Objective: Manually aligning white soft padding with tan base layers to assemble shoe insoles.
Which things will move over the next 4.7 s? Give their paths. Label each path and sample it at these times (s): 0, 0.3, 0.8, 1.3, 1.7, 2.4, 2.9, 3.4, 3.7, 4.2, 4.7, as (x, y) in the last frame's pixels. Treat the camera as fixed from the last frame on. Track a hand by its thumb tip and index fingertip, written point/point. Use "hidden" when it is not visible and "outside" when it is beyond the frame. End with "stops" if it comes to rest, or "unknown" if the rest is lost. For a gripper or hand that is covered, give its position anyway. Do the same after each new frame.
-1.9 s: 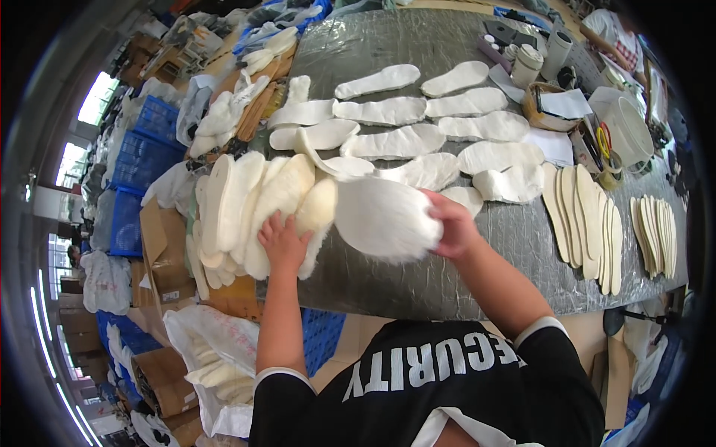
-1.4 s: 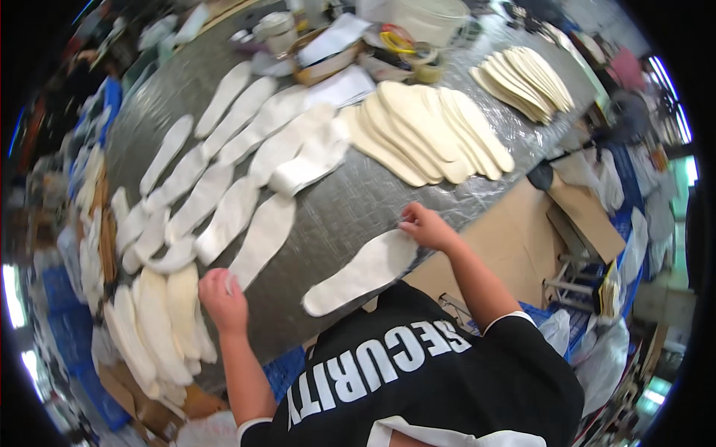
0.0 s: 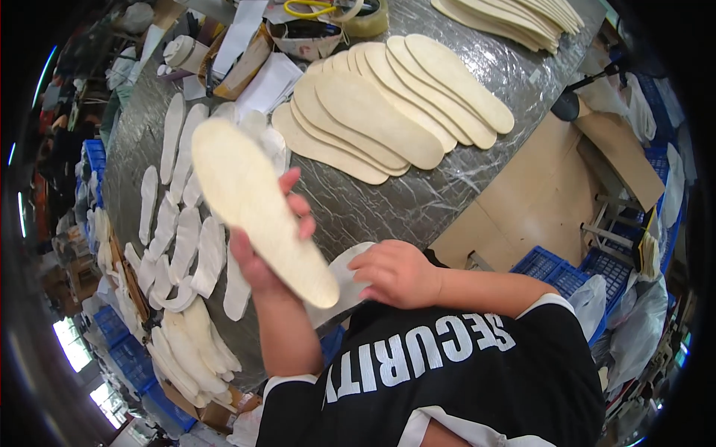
white fleece insole padding: (345, 279) (350, 282) (372, 280) (368, 283) stops
tan insole base: (260, 208) (310, 279) (337, 291) (333, 294) (338, 290) (341, 293) (338, 293) (340, 290) (340, 291) (342, 286) hidden
left hand: (221, 231)/(260, 171) (313, 322)/(284, 278) (330, 331)/(317, 295) (325, 334)/(312, 298) (329, 332)/(316, 296) (334, 332)/(321, 298) (330, 332)/(319, 298) (332, 329)/(320, 294) (332, 327)/(321, 293) (333, 324)/(325, 288) unknown
right hand: (365, 287)/(361, 276) (382, 269)/(375, 257) (375, 269)/(373, 269) (365, 265)/(367, 265) (368, 257)/(363, 261) (367, 263)/(361, 261) (366, 264)/(358, 260) (367, 265)/(358, 261) (366, 264)/(357, 262) (367, 262)/(358, 258) (370, 270)/(368, 251)

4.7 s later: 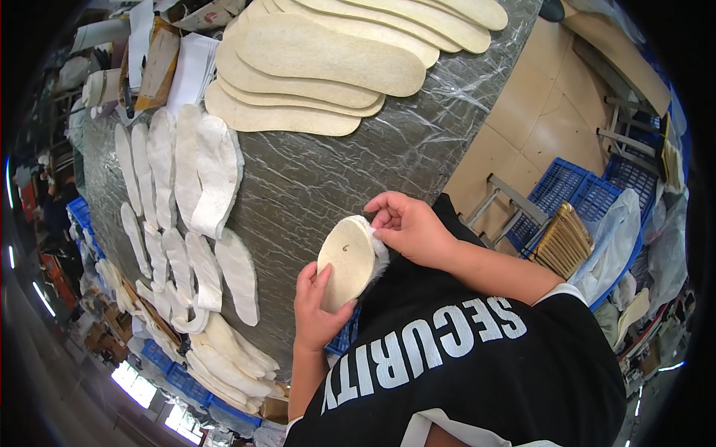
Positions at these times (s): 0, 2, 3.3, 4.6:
right hand: (375, 236)/(367, 214) (377, 224)/(365, 222) (387, 238)/(381, 219) (384, 238)/(376, 221)

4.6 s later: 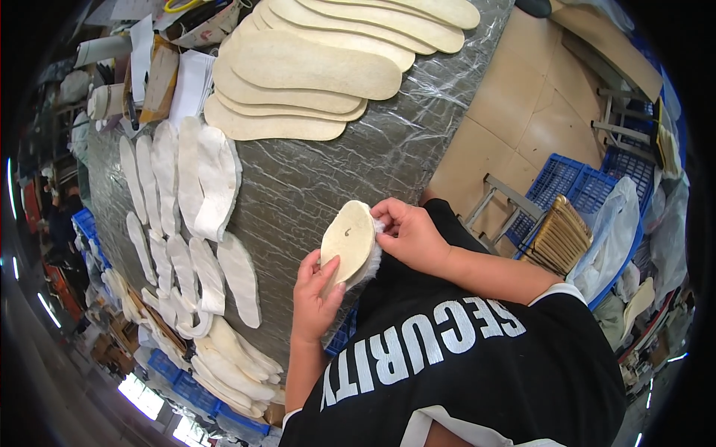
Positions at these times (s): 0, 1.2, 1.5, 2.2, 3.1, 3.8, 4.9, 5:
white fleece insole padding: (368, 266) (356, 270) (365, 269) (362, 266) (384, 252) (315, 258) (357, 239) (353, 229)
tan insole base: (347, 244) (344, 236) (348, 238) (347, 233) (355, 239) (366, 243) (379, 273) (374, 266)
left hand: (340, 288)/(336, 260) (335, 282)/(330, 255) (341, 281)/(333, 253) (332, 275)/(329, 252) (359, 281)/(341, 249) (343, 266)/(337, 262) (349, 249)/(355, 231) (350, 249)/(355, 232)
right hand: (376, 236)/(368, 220) (374, 249)/(382, 249) (378, 252)/(387, 252) (379, 232)/(384, 235) (378, 230)/(378, 224) (388, 219)/(384, 192) (389, 283)/(384, 268) (377, 276)/(369, 268)

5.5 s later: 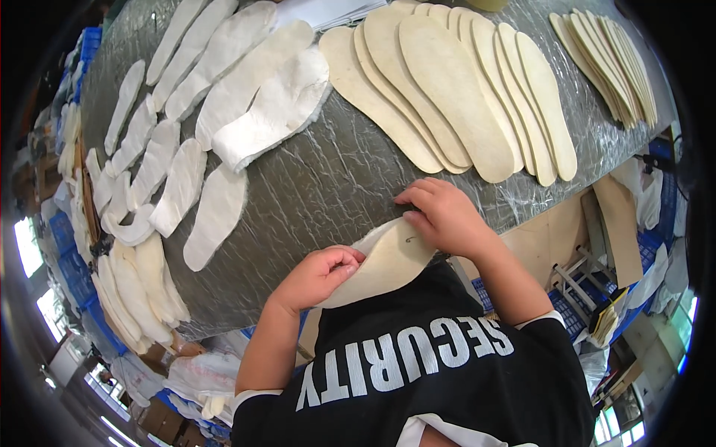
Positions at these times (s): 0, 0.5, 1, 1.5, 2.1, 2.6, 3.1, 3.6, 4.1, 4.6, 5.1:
white fleece insole padding: (367, 240) (364, 243) (300, 281) (298, 282) (312, 248) (358, 252) (315, 270) (295, 247) (294, 251) (272, 247) (272, 248)
tan insole base: (383, 266) (385, 267) (385, 267) (381, 269) (375, 252) (466, 222) (334, 238) (325, 230) (321, 233) (325, 260) (319, 256)
left hand: (354, 277)/(358, 271) (361, 262)/(355, 263) (361, 256)/(354, 260) (356, 255)/(350, 256) (318, 281)/(319, 268) (346, 267)/(332, 246) (272, 264)/(273, 265) (380, 287)/(382, 266) (374, 286)/(380, 267) (270, 265)/(268, 258) (285, 258)/(278, 250)
right hand: (410, 221)/(402, 199) (413, 240)/(403, 218) (399, 242)/(395, 224) (384, 240)/(384, 228) (345, 274)/(336, 252) (502, 174)/(488, 202) (326, 214)/(332, 221) (295, 206)/(308, 216) (294, 207)/(312, 210) (307, 251)/(310, 239) (301, 277)/(266, 252)

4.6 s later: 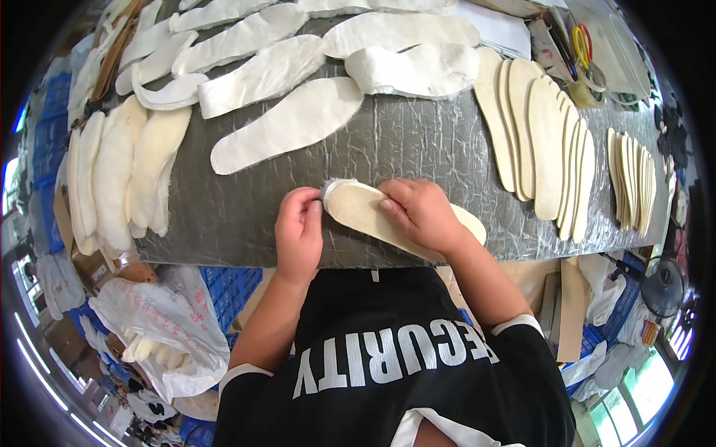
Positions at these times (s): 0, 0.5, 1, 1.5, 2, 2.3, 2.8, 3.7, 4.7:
white fleece insole padding: (336, 186) (332, 187) (348, 196) (359, 194) (364, 195) (366, 195) (367, 197) (357, 219) (350, 218)
tan insole base: (394, 221) (398, 213) (397, 219) (399, 219) (404, 222) (405, 222) (408, 223) (410, 229) (365, 243)
left hand: (317, 205)/(317, 196) (332, 205)/(328, 194) (334, 205)/(337, 204) (344, 204)/(350, 205) (351, 205)/(356, 207) (353, 206)/(357, 208) (354, 208)/(359, 211) (346, 219)/(348, 226) (310, 239)/(311, 214)
right hand: (382, 205)/(384, 195) (353, 230)/(345, 185) (376, 238)/(371, 187) (381, 242)/(383, 187) (384, 246)/(387, 187) unknown

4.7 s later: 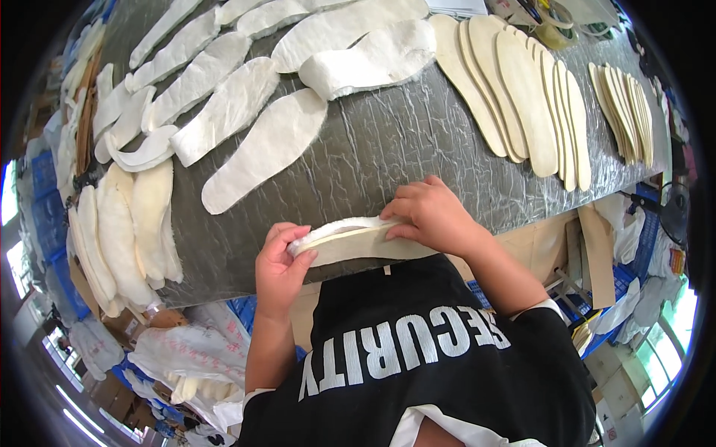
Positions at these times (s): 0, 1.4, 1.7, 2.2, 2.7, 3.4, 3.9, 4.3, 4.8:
white fleece insole padding: (347, 225) (357, 239) (357, 240) (378, 252) (385, 246) (380, 264) (374, 271) (356, 237) (386, 233)
tan insole base: (367, 245) (368, 245) (366, 248) (371, 293) (385, 289) (378, 280) (371, 247) (356, 224) (389, 219)
left hand: (314, 254)/(308, 231) (331, 256)/(333, 248) (333, 265)/(333, 250) (380, 274)/(377, 273) (383, 275)/(376, 281) (381, 279)/(371, 275) (358, 231)/(359, 234) (351, 220)/(360, 223) (379, 234)/(380, 218)
right hand: (391, 238)/(390, 217) (389, 254)/(380, 220) (389, 257)/(389, 236) (400, 268)/(397, 261) (408, 275)/(408, 267) (402, 273)/(407, 265) (406, 242)/(405, 205) (415, 226)/(403, 210) (409, 232)/(405, 220)

